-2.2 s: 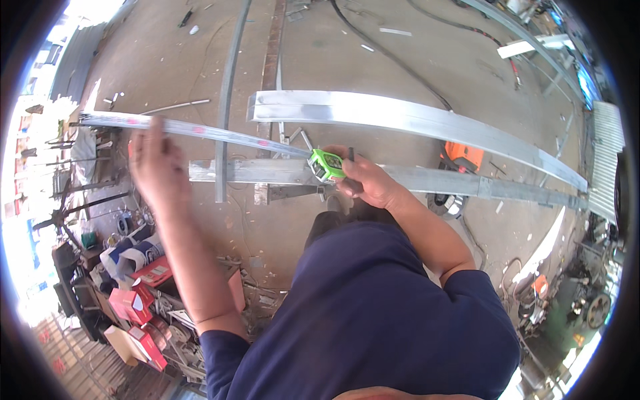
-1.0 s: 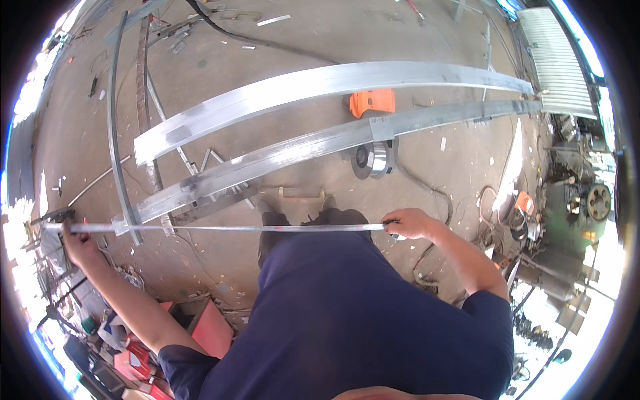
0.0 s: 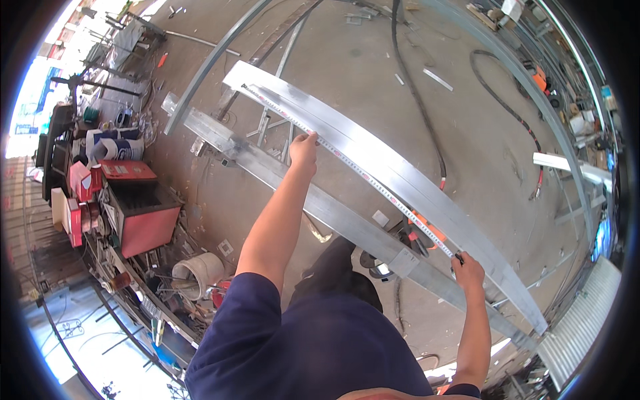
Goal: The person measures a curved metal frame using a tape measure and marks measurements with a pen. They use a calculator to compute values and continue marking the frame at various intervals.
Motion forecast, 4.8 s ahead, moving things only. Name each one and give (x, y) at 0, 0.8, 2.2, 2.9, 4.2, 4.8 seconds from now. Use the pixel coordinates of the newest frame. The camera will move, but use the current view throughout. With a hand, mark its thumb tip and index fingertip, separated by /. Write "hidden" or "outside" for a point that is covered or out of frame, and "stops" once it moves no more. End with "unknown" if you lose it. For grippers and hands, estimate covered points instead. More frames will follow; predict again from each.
green tape measure: (457, 262) (455, 241) (473, 259) (516, 293) (507, 287) (514, 299)
black marker pen: (459, 257) (457, 239) (473, 253) (514, 288) (508, 284) (515, 293)
left hand: (314, 133)/(315, 139) (318, 127)/(312, 138) (398, 186)/(390, 194) (383, 178)/(374, 187) (485, 267)/(473, 265) (483, 264)/(468, 259)
right hand: (455, 259)/(457, 262) (454, 240)/(456, 242) (468, 253)/(473, 260) (508, 286)/(511, 292) (506, 287)/(507, 290) (512, 295)/(515, 296)

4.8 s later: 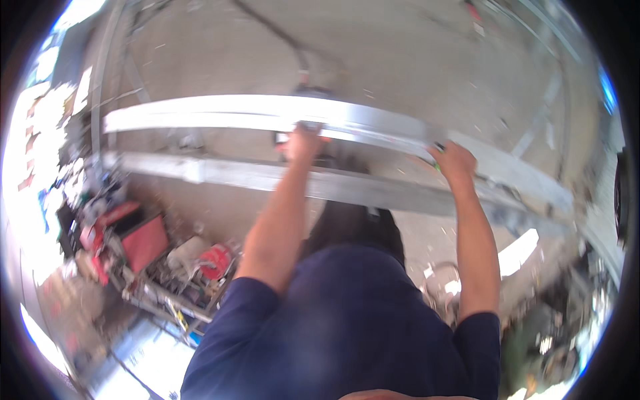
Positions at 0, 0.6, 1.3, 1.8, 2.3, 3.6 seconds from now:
green tape measure: (438, 155) (513, 182) (512, 180) (507, 176) (555, 205) (552, 198)
black marker pen: (439, 146) (513, 175) (511, 175) (507, 172) (553, 198) (554, 196)
left hand: (324, 125)/(304, 130) (307, 122)/(293, 133) (314, 120)/(302, 130) (469, 162)/(454, 156) (449, 155)/(436, 148) (497, 175)/(488, 170)
right hand: (430, 150)/(446, 152) (504, 178)/(514, 182) (504, 177)/(512, 181) (502, 177)/(508, 179) (548, 200)/(552, 203) (552, 200)/(554, 201)

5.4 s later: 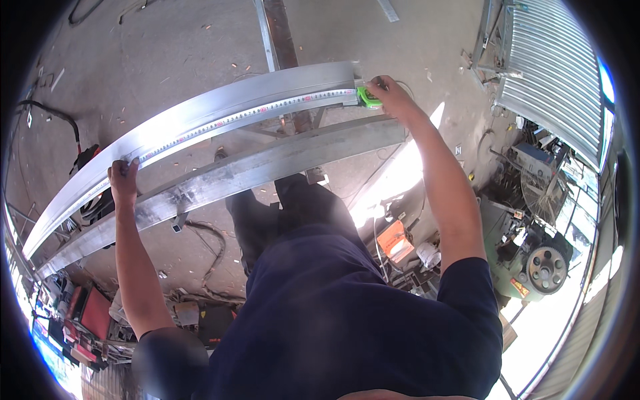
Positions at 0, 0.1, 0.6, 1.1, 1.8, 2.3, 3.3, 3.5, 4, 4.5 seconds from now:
green tape measure: (368, 97) (368, 97) (342, 96) (350, 89) (364, 87) (357, 86) (355, 90) stops
black marker pen: (381, 83) (383, 83) (369, 91) (368, 83) (372, 80) (371, 80) (376, 87) (376, 89) (402, 96) hidden
right hand: (366, 85)/(371, 85) (370, 83)/(371, 85) (346, 81)/(344, 89) (344, 92)/(353, 83) (353, 87)/(366, 81) (352, 87)/(367, 81) (356, 100)/(368, 78) (359, 107)/(368, 74) (386, 101)/(396, 83) (183, 281)/(174, 261)

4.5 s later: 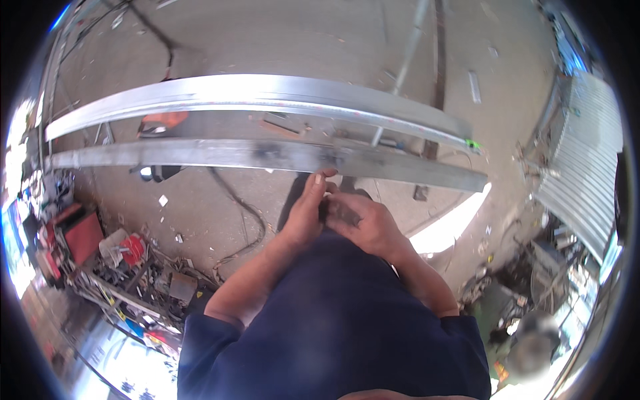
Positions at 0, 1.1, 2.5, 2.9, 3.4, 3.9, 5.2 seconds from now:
black marker pen: hidden (145, 264) (57, 175) (56, 141) (54, 135) stops
left hand: (316, 178)/(331, 173) (157, 277)/(157, 266) (60, 210)/(62, 210) (48, 177)/(50, 175) (50, 140)/(49, 138) stops
right hand: (333, 224)/(333, 202) (147, 272)/(145, 264) (56, 178)/(58, 172) (56, 144)/(57, 138) (55, 137)/(55, 130) stops

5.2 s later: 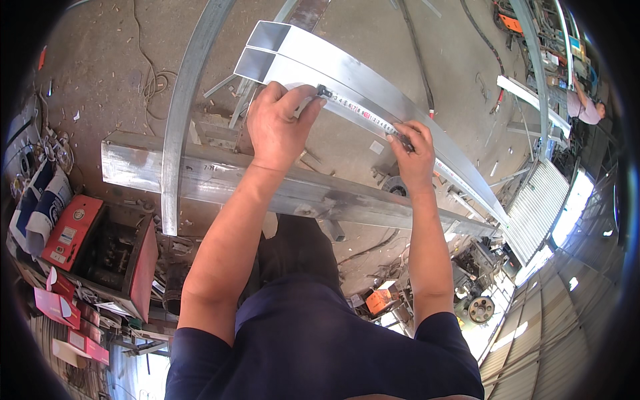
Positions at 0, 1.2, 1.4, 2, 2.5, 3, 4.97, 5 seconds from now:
black marker pen: (404, 141) (420, 158) (410, 183) (392, 226) (394, 238) (397, 282) (350, 339) (347, 340)
left hand: (319, 103)/(312, 92) (303, 97)/(293, 85) (293, 121)/(289, 108) (296, 219)/(292, 209) (331, 256)/(325, 244) (361, 286)/(365, 272) (360, 326)/(360, 323) (359, 324)/(358, 321)
right hand: (390, 138)/(395, 125) (406, 155)/(416, 142) (401, 182)/(409, 170) (405, 216)/(392, 214) (409, 232)/(399, 232) (397, 287)/(402, 278) (347, 339)/(347, 338) (344, 340)/(343, 339)

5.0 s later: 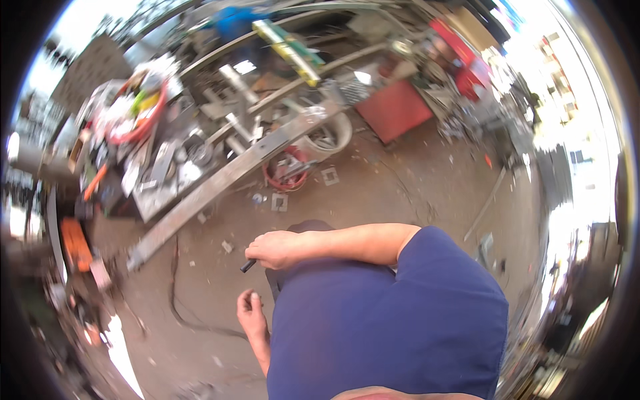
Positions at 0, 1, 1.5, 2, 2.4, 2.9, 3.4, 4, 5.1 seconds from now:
black marker pen: (248, 265) hidden hidden hidden (189, 318) (194, 333) (210, 361) hidden (221, 384)
left hand: (257, 293)/(252, 290) (354, 330)/(356, 330) (357, 325)/(358, 318) (325, 334)/(317, 331) (269, 340)/(268, 336) (227, 336)/(227, 327) (240, 345)/(237, 346) (261, 371)/(257, 368) (237, 367)/(233, 354)
right hand: (263, 263)/(254, 259) (388, 221)/(384, 217) (267, 212)/(263, 209) (223, 249)/(222, 250) (198, 312)/(201, 316) (199, 331)/(201, 324) (217, 358)/(221, 353) (250, 362)/(247, 363) (218, 382)/(216, 377)

